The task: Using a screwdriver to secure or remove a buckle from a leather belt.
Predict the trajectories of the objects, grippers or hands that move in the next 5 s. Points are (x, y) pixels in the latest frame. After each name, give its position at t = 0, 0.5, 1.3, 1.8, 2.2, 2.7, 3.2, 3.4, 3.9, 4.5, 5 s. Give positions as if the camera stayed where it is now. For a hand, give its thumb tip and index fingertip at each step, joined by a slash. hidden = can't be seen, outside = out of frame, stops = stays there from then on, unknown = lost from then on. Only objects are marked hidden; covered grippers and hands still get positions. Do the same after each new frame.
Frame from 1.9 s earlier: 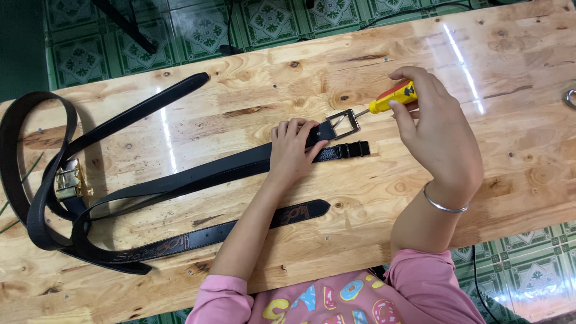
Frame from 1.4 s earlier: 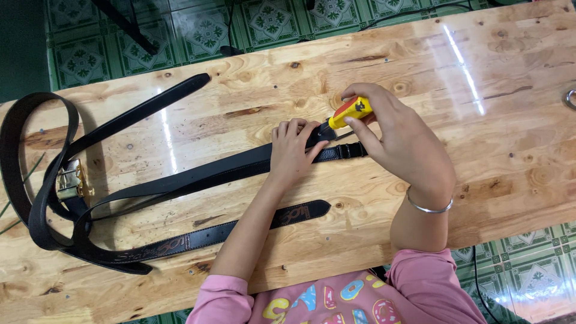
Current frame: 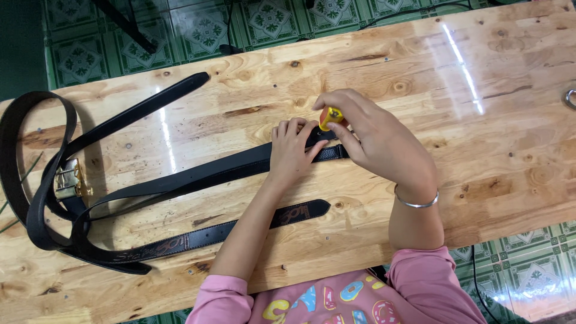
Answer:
yellow and red screwdriver: (328, 119) (330, 114) (338, 109) (337, 111) (332, 116) (339, 114) (341, 116) (341, 123) (344, 104) (343, 111) (349, 115)
right hand: (332, 125)/(318, 107) (334, 120)/(317, 103) (330, 113)/(332, 75) (336, 115)/(329, 83) (324, 128)/(319, 97) (338, 127)/(332, 86) (337, 123)/(338, 104) (328, 132)/(337, 102) (328, 103)/(347, 76) (342, 121)/(343, 98) (334, 118)/(361, 103)

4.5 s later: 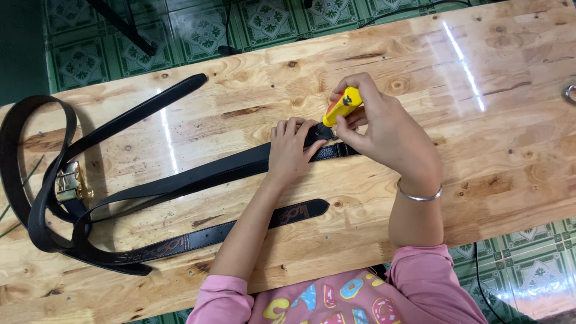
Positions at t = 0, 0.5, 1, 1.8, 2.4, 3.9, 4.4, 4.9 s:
yellow and red screwdriver: (338, 110) (345, 114) (343, 109) (357, 97) (412, 134) (407, 136) stops
left hand: (325, 140)/(314, 123) (324, 140)/(314, 122) (324, 140)/(314, 123) (326, 141)/(316, 124) (332, 157)/(328, 128) (343, 161)/(342, 145) stops
right hand: (338, 120)/(338, 97) (330, 117)/(356, 101) (334, 108)/(343, 85) (339, 103)/(344, 93) (427, 113)/(435, 114) (424, 116)/(417, 127) (424, 120)/(415, 131) (417, 118)/(412, 129)

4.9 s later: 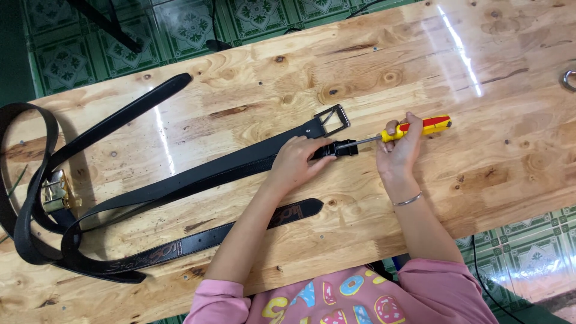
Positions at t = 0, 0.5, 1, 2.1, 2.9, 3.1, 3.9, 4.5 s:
right hand: (410, 111)/(405, 122) (408, 109)/(403, 121) (410, 105)/(408, 117) (411, 103)/(414, 111) (420, 105)/(408, 110) (417, 103)/(406, 111) (422, 104)/(411, 110) (420, 105)/(411, 113)

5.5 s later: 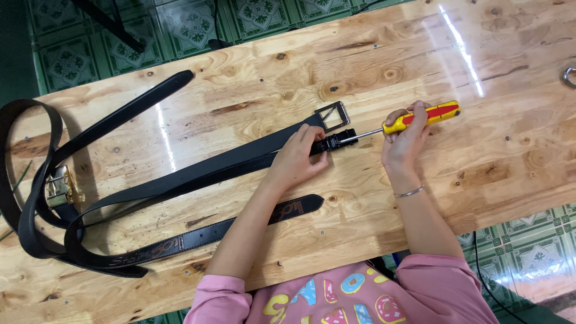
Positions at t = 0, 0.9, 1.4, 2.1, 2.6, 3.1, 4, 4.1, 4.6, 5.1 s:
yellow and red screwdriver: (400, 123) (403, 123) (402, 123) (401, 124) (402, 123) (416, 120) (412, 122) (409, 124) (404, 134) (399, 138)
left hand: (327, 157)/(324, 137) (335, 159)/(332, 134) (332, 154)/(332, 138) (334, 151)/(338, 136) (331, 150)/(338, 133) (338, 148)/(337, 135) (338, 151)/(346, 137) (339, 152)/(338, 130) (334, 150)/(326, 134) (334, 150)/(326, 134)
right hand: (419, 103)/(415, 109) (423, 103)/(417, 109) (422, 104)/(417, 110) (420, 104)/(416, 109) (419, 103)/(415, 109) (439, 100)/(430, 106) (435, 102)/(426, 108) (429, 102)/(424, 108) (416, 117)/(416, 117) (407, 125)/(409, 125)

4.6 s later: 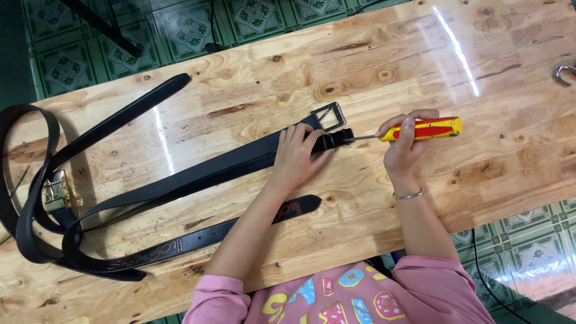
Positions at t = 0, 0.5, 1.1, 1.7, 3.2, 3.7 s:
yellow and red screwdriver: (399, 133) (394, 137) (407, 129) (399, 128) (395, 107) (409, 104)
right hand: (410, 116)/(411, 116) (402, 124)/(403, 124) (425, 111)/(425, 109) (417, 108)/(415, 111) (398, 97)/(404, 89) (424, 93)/(425, 85)

